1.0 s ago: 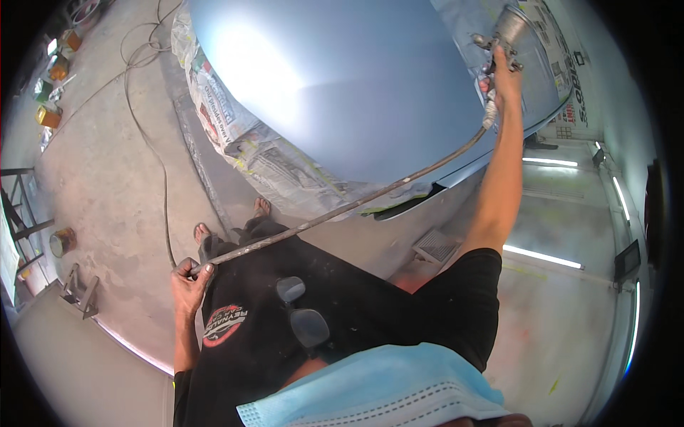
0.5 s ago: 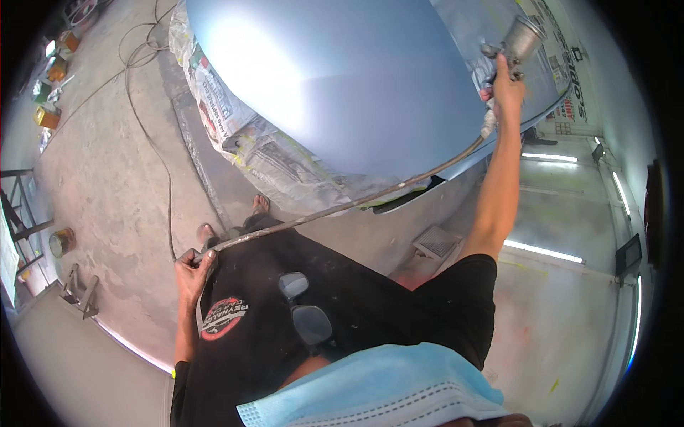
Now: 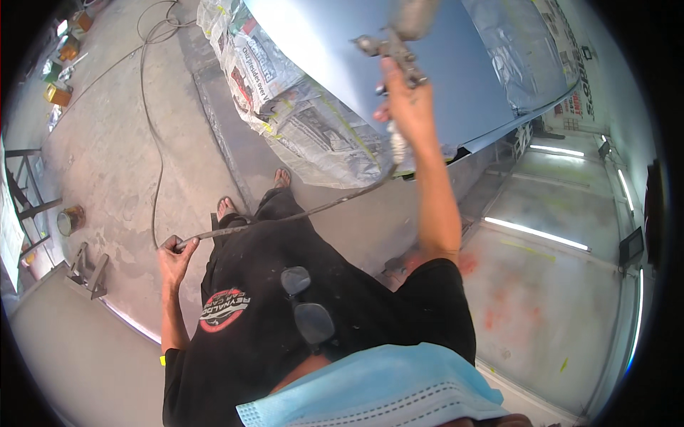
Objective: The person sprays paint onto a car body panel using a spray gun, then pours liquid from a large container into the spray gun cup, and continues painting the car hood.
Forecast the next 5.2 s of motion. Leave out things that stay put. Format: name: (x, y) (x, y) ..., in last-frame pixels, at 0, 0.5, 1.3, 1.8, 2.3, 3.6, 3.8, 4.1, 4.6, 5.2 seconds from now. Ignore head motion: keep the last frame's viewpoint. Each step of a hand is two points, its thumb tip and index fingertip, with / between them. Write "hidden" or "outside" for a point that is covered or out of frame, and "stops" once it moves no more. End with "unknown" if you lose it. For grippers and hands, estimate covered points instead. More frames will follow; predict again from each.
metal spray gun with cup: (400, 45) (476, 61) (535, 81) (411, 95) (493, 109) (437, 161) (434, 165) (523, 143) (556, 145) (457, 189)
long dark air hose: (280, 220) (316, 200) (361, 194) (289, 233) (327, 221) (310, 254) (315, 256) (363, 233) (396, 221) (336, 255)
left hand: (196, 239)/(183, 255) (218, 227)/(202, 241) (261, 208)/(246, 222) (209, 241)/(192, 255) (233, 235)/(215, 246) (229, 258)/(213, 269) (232, 258)/(213, 268) (275, 245)/(255, 256) (318, 237)/(303, 246) (264, 247)/(243, 255)
right hand: (388, 60)/(382, 68) (470, 71)/(461, 83) (527, 83)/(520, 94) (397, 121)/(397, 125) (483, 125)/(474, 131) (432, 190)/(429, 181) (432, 193)/(426, 184) (516, 154)/(509, 156) (548, 145)/(541, 152) (451, 217)/(445, 209)

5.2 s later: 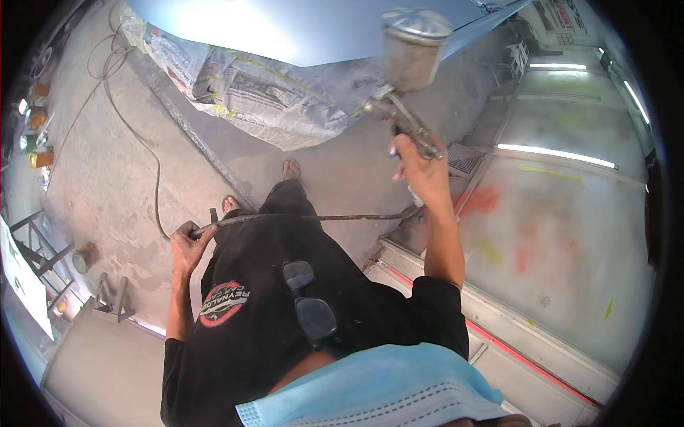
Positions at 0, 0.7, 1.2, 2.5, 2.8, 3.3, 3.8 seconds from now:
metal spray gun with cup: (402, 94) (541, 51) (528, 73) (431, 162) (266, 90) (181, 144) (314, 202)
long dark air hose: (299, 218) (380, 169) (350, 192) (262, 232) (230, 247) (164, 239) (261, 256)
left hand: (214, 228)/(198, 241) (283, 199)/(269, 212) (256, 210)/(240, 224) (209, 240)/(198, 250) (202, 262)/(192, 270) (188, 226)/(197, 215) (312, 221)/(305, 220)
right hand: (402, 132)/(398, 127) (536, 54)/(529, 62) (518, 85)/(511, 90) (394, 163)/(398, 159) (238, 124)/(250, 114) (185, 190)/(190, 162) (294, 232)/(304, 220)

